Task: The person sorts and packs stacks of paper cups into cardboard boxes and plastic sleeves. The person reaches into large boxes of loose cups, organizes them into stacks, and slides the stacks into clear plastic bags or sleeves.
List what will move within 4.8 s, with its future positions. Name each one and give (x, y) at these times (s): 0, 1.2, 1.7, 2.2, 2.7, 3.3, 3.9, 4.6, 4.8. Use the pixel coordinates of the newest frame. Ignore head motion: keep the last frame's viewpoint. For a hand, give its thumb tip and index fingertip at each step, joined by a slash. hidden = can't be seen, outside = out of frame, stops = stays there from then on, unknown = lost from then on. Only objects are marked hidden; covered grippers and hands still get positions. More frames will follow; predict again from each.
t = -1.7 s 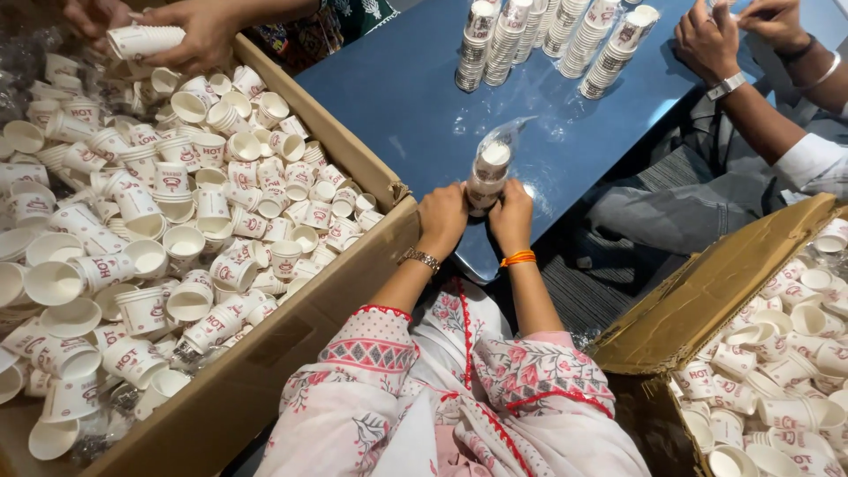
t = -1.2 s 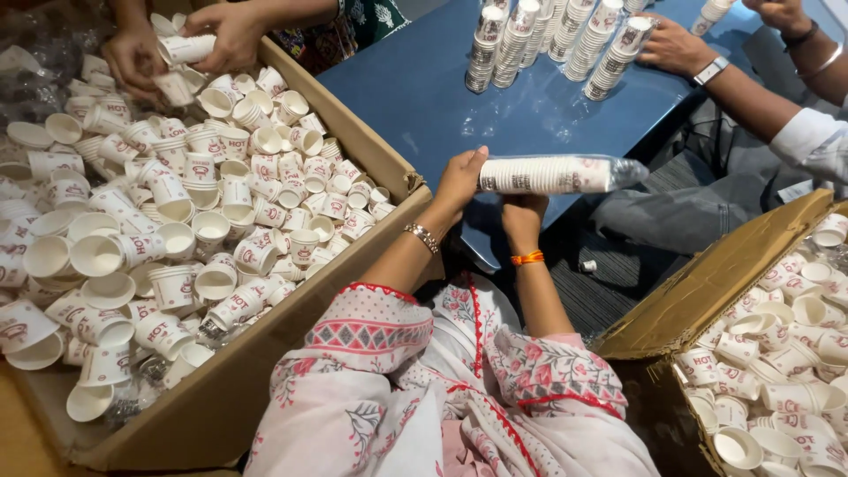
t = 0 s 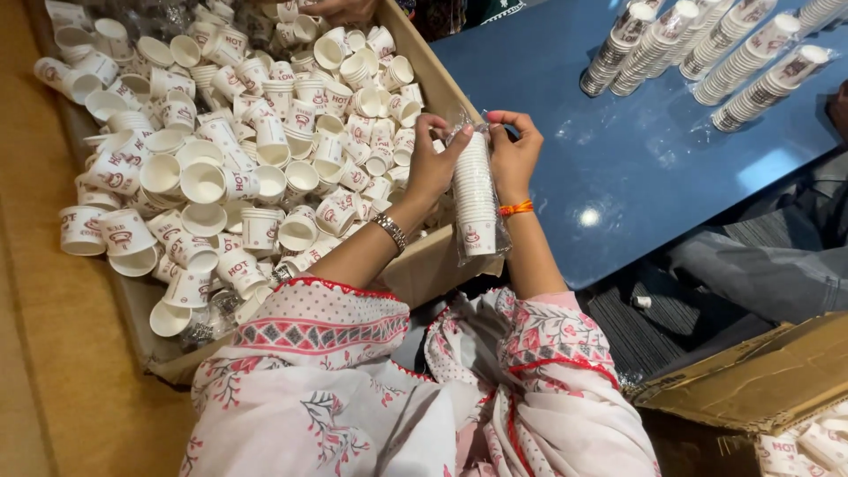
plastic-sleeved stack of paper cups: (474, 192) (589, 175) (655, 127) (701, 68) (702, 36) (703, 26) stops
plastic-sleeved stack of paper cups: (616, 50) (616, 50) (616, 50) (616, 50) (616, 50) (616, 50) (636, 29) (652, 13) (642, 29)
plastic-sleeved stack of paper cups: (655, 49) (655, 49) (655, 49) (655, 49) (655, 49) (655, 49) (655, 49) (655, 49) (689, 40)
left hand: (467, 129)/(447, 126) (513, 165)/(506, 148) (527, 214)/(532, 176) (531, 201)/(538, 169) (530, 192)/(537, 163) (522, 198)/(533, 168) stops
right hand: (495, 123)/(489, 118) (545, 180)/(565, 154) (619, 148)/(650, 139) (662, 89)/(708, 85) (666, 64)/(701, 56) (644, 78)/(653, 60) (592, 74)/(597, 49) (618, 82)/(624, 50) (627, 68)/(703, 38)

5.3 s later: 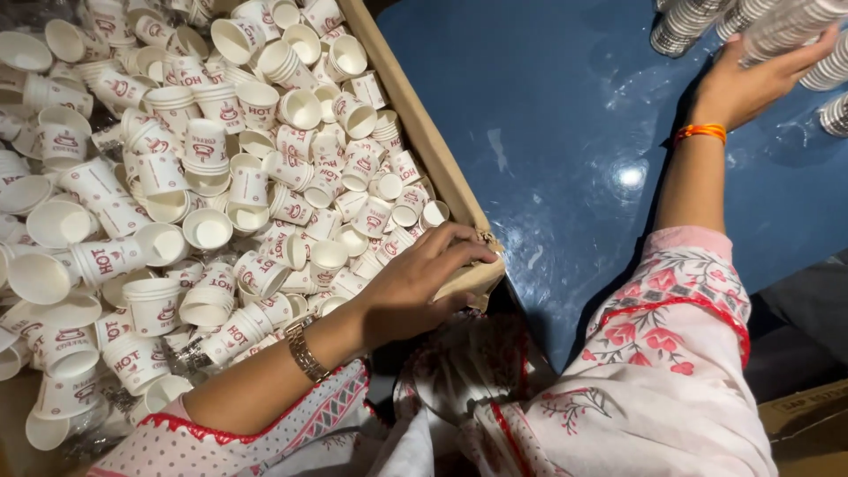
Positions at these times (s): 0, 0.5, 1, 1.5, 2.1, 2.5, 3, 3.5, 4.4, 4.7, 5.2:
plastic-sleeved stack of paper cups: (788, 29) (737, 16) stops
unwrapped stack of paper cups: hidden hidden hidden hidden hidden hidden (361, 246) (335, 264) (320, 286) (317, 291) (334, 273)
left hand: (476, 304)/(490, 261) (480, 299)/(497, 261) (481, 313)/(499, 275) (467, 342)/(482, 300) (324, 327)/(339, 281) (328, 287)/(328, 274) (292, 269)/(266, 246) (328, 290)/(308, 242) (291, 276)/(280, 243) (309, 267)/(295, 233) (282, 258)/(330, 254)
right hand: (728, 43)/(837, 30) (686, 69)/(722, 18) (674, 89)/(703, 58) (607, 237)/(635, 207) (546, 318)/(568, 289) (291, 303)/(285, 265) (348, 243)/(352, 228) (332, 275)/(329, 242) (324, 284)/(302, 277) (325, 295)/(289, 273) (334, 274)/(315, 251)

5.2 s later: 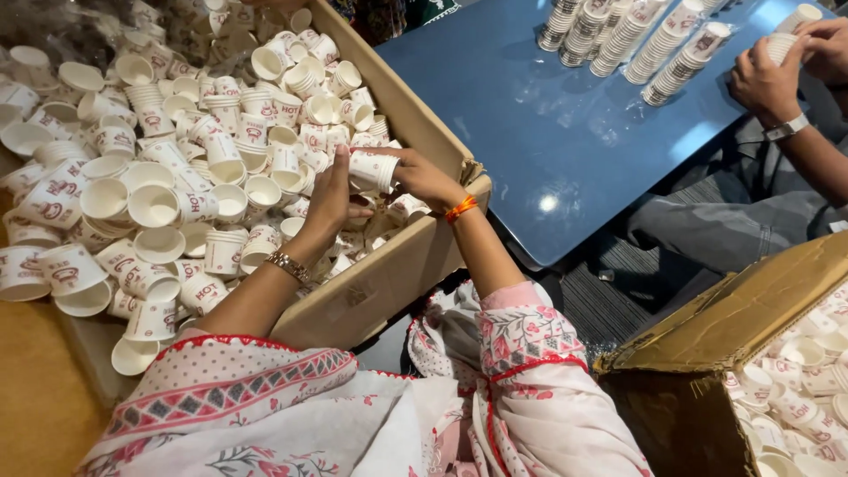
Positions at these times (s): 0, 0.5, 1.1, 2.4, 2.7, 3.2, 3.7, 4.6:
unwrapped stack of paper cups: (374, 171) (370, 170) (384, 169) (381, 139) (371, 153) (379, 178) (378, 146) (362, 168)
white printed paper cup: hidden hidden hidden (365, 169) (362, 187) hidden hidden hidden
left hand: (342, 148)/(362, 168) (371, 164)/(357, 159) (314, 158)/(300, 136) (371, 179)/(352, 134) (389, 184)/(348, 139) (350, 198)/(371, 130) (327, 157)/(305, 131) (357, 191)/(343, 119)
right hand: (377, 167)/(356, 157) (387, 179)/(355, 153) (381, 168)/(362, 153) (379, 145)/(386, 106) (368, 169)/(359, 125) (374, 166)/(363, 153) (373, 152)/(373, 122) (360, 178)/(356, 154)

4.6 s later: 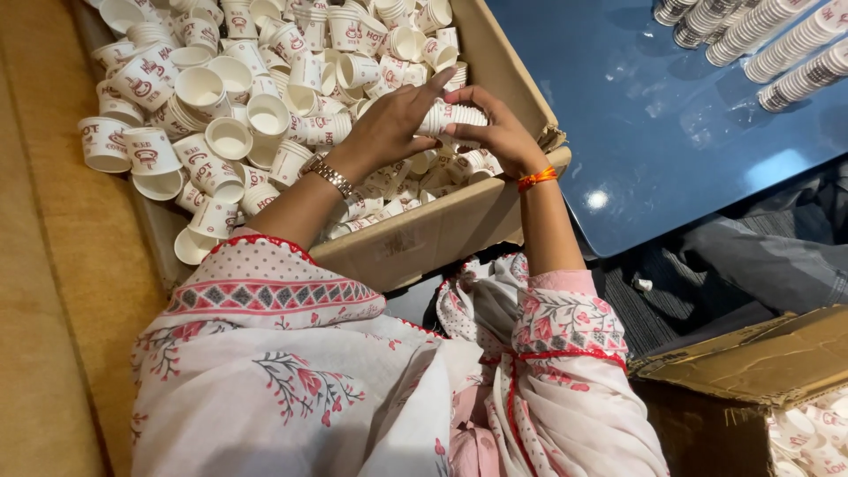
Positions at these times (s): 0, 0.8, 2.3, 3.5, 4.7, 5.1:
unwrapped stack of paper cups: (452, 121) (517, 77) (615, 150) (619, 157) (617, 157) (617, 148)
left hand: (438, 144)/(449, 62) (378, 134)/(386, 124) (405, 186)/(421, 155) (480, 69)/(486, 51) (595, 169)/(600, 113) (323, 143)/(290, 88)
right hand: (448, 130)/(449, 104) (490, 109)/(514, 63) (600, 137)/(640, 125) (593, 157)/(629, 146) (580, 171)/(621, 158) (573, 167)/(617, 145)

